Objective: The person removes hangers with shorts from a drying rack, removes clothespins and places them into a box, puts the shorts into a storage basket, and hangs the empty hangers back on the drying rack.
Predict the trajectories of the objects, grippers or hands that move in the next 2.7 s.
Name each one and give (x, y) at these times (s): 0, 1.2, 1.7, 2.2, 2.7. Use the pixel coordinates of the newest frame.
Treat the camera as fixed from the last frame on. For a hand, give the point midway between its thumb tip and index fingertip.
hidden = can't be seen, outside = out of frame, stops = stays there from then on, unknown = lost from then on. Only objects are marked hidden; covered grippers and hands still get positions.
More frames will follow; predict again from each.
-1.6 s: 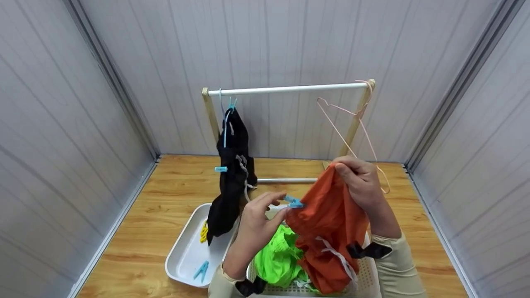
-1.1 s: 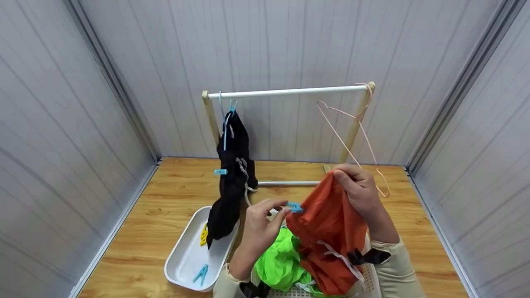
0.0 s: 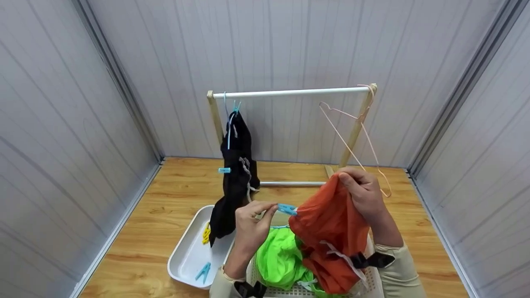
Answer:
light blue clothespin: (287, 209) (202, 208) (204, 221) (206, 254) (206, 254)
left hand: (275, 204) (193, 207) (196, 217) (200, 226) (202, 234)
right hand: (334, 174) (341, 172) (346, 172) stops

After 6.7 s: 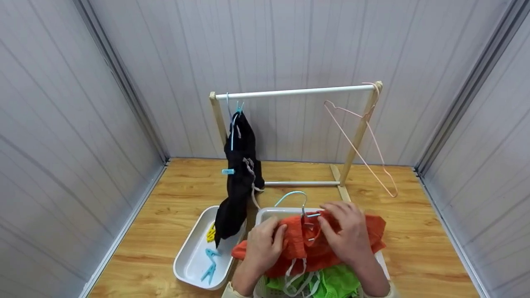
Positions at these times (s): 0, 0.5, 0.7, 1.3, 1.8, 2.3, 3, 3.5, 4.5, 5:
orange shorts: (308, 244) (308, 247) (309, 247) (310, 252) (310, 252) (311, 252) (315, 251) stops
teal wire hanger: (308, 217) (308, 223) (308, 224) (309, 226) (308, 225) (306, 224) (306, 224) (308, 219) (320, 222) (324, 226)
left hand: (281, 227) (282, 231) (281, 232) (280, 235) (278, 234) (278, 232) (278, 231) (281, 226) (295, 223) (299, 223)
right hand: (316, 210) (312, 221) (318, 221) (336, 222) (345, 221) (357, 220) (370, 221) (375, 222) (357, 217) (365, 222)

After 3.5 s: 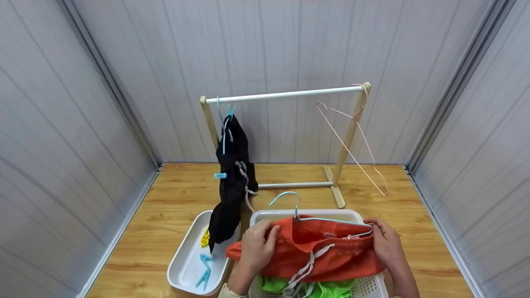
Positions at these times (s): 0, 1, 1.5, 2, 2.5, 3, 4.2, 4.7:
teal wire hanger: (301, 221) (313, 223) (317, 227) (317, 226) (320, 228) (325, 230) (341, 223) (338, 221)
left hand: (275, 229) (288, 225) (292, 225) (293, 218) (274, 216) (263, 221) (271, 247) (279, 254)
right hand: (367, 221) (349, 217) (358, 221) (364, 226) (369, 231) (376, 232) (393, 231) (390, 229)

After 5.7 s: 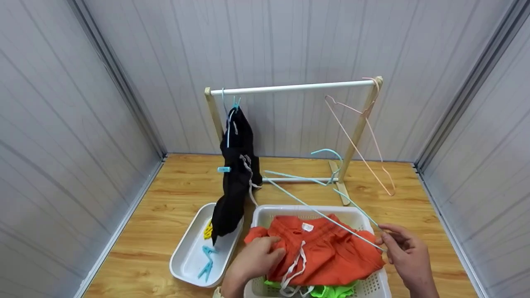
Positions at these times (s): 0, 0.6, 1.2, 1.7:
teal wire hanger: (326, 197) (326, 182) (326, 158) (311, 130)
left hand: (282, 247) (234, 205) (194, 137) (198, 112)
right hand: (379, 228) (371, 223) (367, 201) (346, 168)

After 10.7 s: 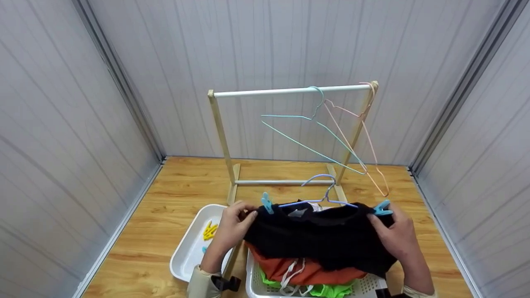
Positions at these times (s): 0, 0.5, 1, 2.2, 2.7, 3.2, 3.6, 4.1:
blue wire hanger: (325, 200) (321, 210) (321, 214) (321, 215) (322, 223) stops
light blue clothespin: (382, 209) (379, 215) (379, 218) (379, 219) (376, 223) stops
light blue clothespin: (267, 203) (270, 214) (272, 223) (277, 224) (277, 232) stops
left hand: (255, 210) (260, 220) (262, 230) (268, 236) (268, 240) (268, 240) (271, 226) (273, 230)
right hand: (370, 214) (368, 220) (368, 221) (370, 222) (368, 227) stops

